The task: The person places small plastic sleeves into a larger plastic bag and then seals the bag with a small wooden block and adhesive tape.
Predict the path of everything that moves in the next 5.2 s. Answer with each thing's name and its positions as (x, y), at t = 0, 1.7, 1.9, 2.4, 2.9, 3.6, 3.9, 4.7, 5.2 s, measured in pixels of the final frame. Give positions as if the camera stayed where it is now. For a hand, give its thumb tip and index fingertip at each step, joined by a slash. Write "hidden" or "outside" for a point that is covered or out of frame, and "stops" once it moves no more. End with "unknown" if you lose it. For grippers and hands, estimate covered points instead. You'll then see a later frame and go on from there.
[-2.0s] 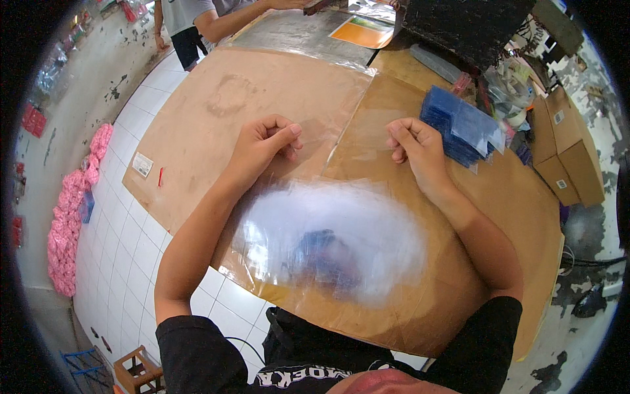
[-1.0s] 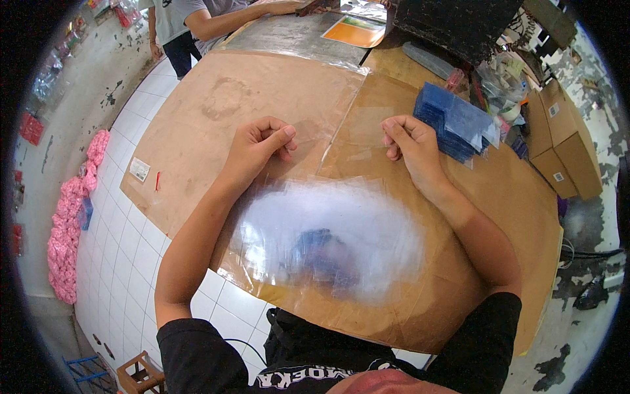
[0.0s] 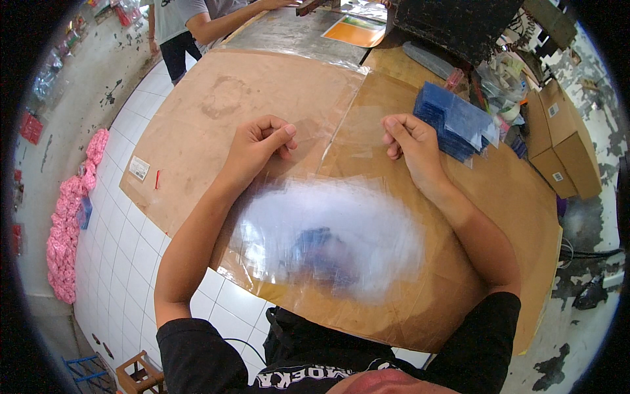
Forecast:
clear plastic sleeve: (341, 134) (255, 108) (255, 108) (253, 109) (252, 109) (249, 104) stops
left hand: (290, 128)/(290, 137) (214, 114)/(213, 123) (214, 112)/(215, 121) (211, 113)/(212, 122) (211, 112)/(213, 121) (207, 107)/(212, 119) stops
right hand: (389, 120)/(383, 127) (295, 93)/(299, 99) (291, 85)/(297, 91) (291, 87)/(296, 93) (290, 86)/(295, 92) (288, 79)/(292, 88) stops

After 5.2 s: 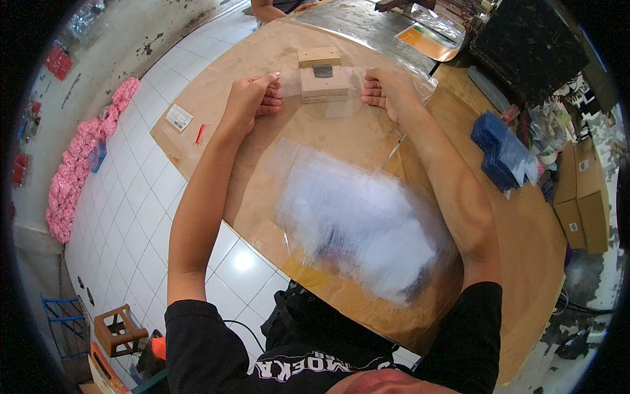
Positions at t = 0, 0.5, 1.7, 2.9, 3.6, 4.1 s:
clear plastic sleeve: hidden hidden hidden (401, 198) (427, 179) (427, 178)
right hand: (369, 70)/(368, 78) (369, 70)/(368, 79) (390, 104)/(391, 105) (424, 231)/(427, 194) (443, 187)/(443, 177) (444, 183)/(445, 178)

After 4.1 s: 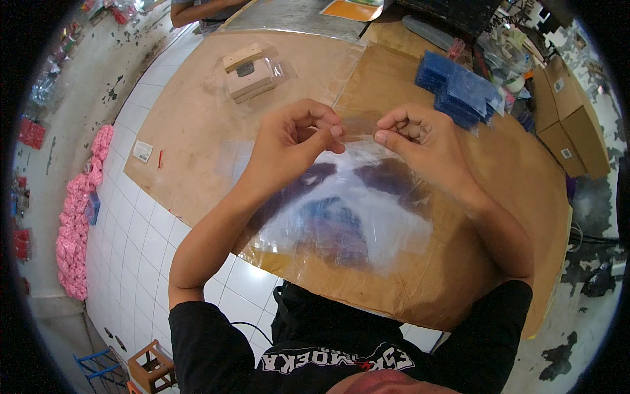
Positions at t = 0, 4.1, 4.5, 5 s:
clear plastic sleeve: (359, 135) (366, 141) (376, 146) (362, 139)
left hand: (336, 128)/(337, 124) (332, 135)/(335, 131) (340, 138)/(343, 137) (331, 123)/(334, 121)

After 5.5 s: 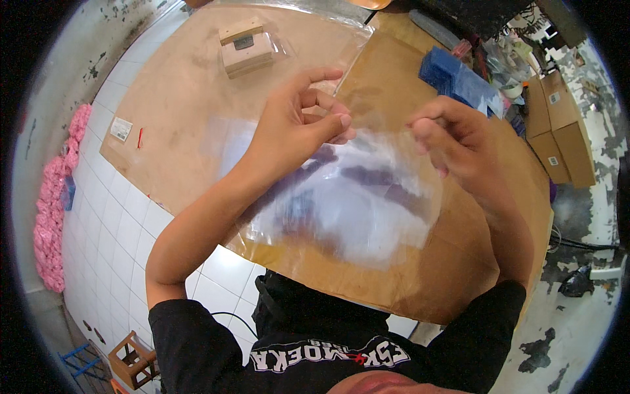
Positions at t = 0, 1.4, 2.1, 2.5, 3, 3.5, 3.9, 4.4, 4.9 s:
clear plastic sleeve: (372, 123) (351, 137) (351, 138) (351, 139) (347, 125) (326, 122) (303, 155) hidden hidden
clear plastic sleeve: hidden (377, 152) (377, 152) (377, 153) (386, 148) (500, 104) (501, 108) (508, 130) (517, 142)
left hand: (347, 118)/(346, 91) (341, 111)/(356, 101) (341, 112)/(357, 103) (342, 112)/(357, 103) (331, 102)/(345, 92) (306, 87)/(321, 69) (279, 142)/(287, 106) (338, 214)/(344, 172) (381, 233)/(388, 202)
right hand: (419, 125)/(413, 127) (372, 127)/(378, 130) (372, 127)/(379, 133) (372, 127)/(379, 131) (381, 115)/(385, 121) (499, 56)/(498, 61) (506, 49)/(505, 60) (519, 58)/(518, 70) (520, 66)/(520, 77)

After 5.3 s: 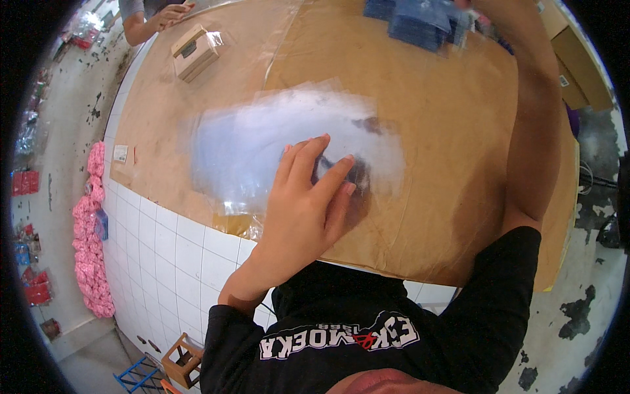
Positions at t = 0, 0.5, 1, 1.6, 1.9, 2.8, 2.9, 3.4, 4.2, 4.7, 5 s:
clear plastic sleeve: (461, 30) (460, 33) (448, 37) hidden hidden hidden hidden hidden hidden hidden hidden
clear plastic sleeve: hidden hidden hidden hidden hidden (360, 163) (360, 163) (370, 159) (355, 169) (369, 161) (377, 170)
left hand: (344, 188)/(348, 161) (343, 167)/(346, 154) (343, 173)/(344, 158) (335, 171)/(339, 147) (338, 170)/(339, 148) (337, 170)/(342, 152) (339, 168)/(341, 155) (338, 161)/(335, 151) (312, 194)/(302, 173) (345, 169)/(336, 151) (349, 172)/(340, 160)

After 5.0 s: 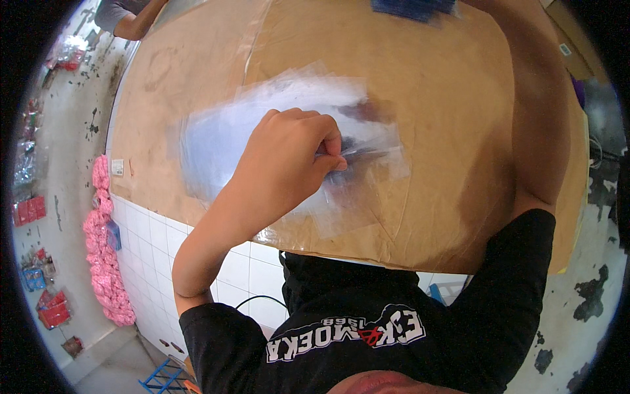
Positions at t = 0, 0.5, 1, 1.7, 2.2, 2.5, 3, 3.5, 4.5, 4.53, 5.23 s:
clear plastic sleeve: hidden hidden hidden hidden hidden (423, 40) (297, 61) (282, 64) (318, 184) (319, 187) (323, 199)
clear plastic sleeve: (366, 158) (362, 151) (362, 148) (349, 150) (334, 133) (330, 120) (324, 115) (317, 111) (300, 132) (300, 132) (316, 143)
left hand: (338, 162)/(326, 151) (332, 158)/(326, 144) (327, 155)/(331, 146) (323, 142)/(323, 135) (311, 122)/(312, 117) (297, 104)/(302, 99) (287, 98)/(290, 93) (282, 96)/(277, 73) (292, 119)/(281, 93) (293, 120)/(280, 95) (312, 133)/(292, 117)
right hand: outside outside outside outside outside outside (329, 48)/(326, 35) (338, 73)/(325, 66) (392, 208)/(367, 190) (394, 213)/(370, 193) (400, 223)/(389, 204)

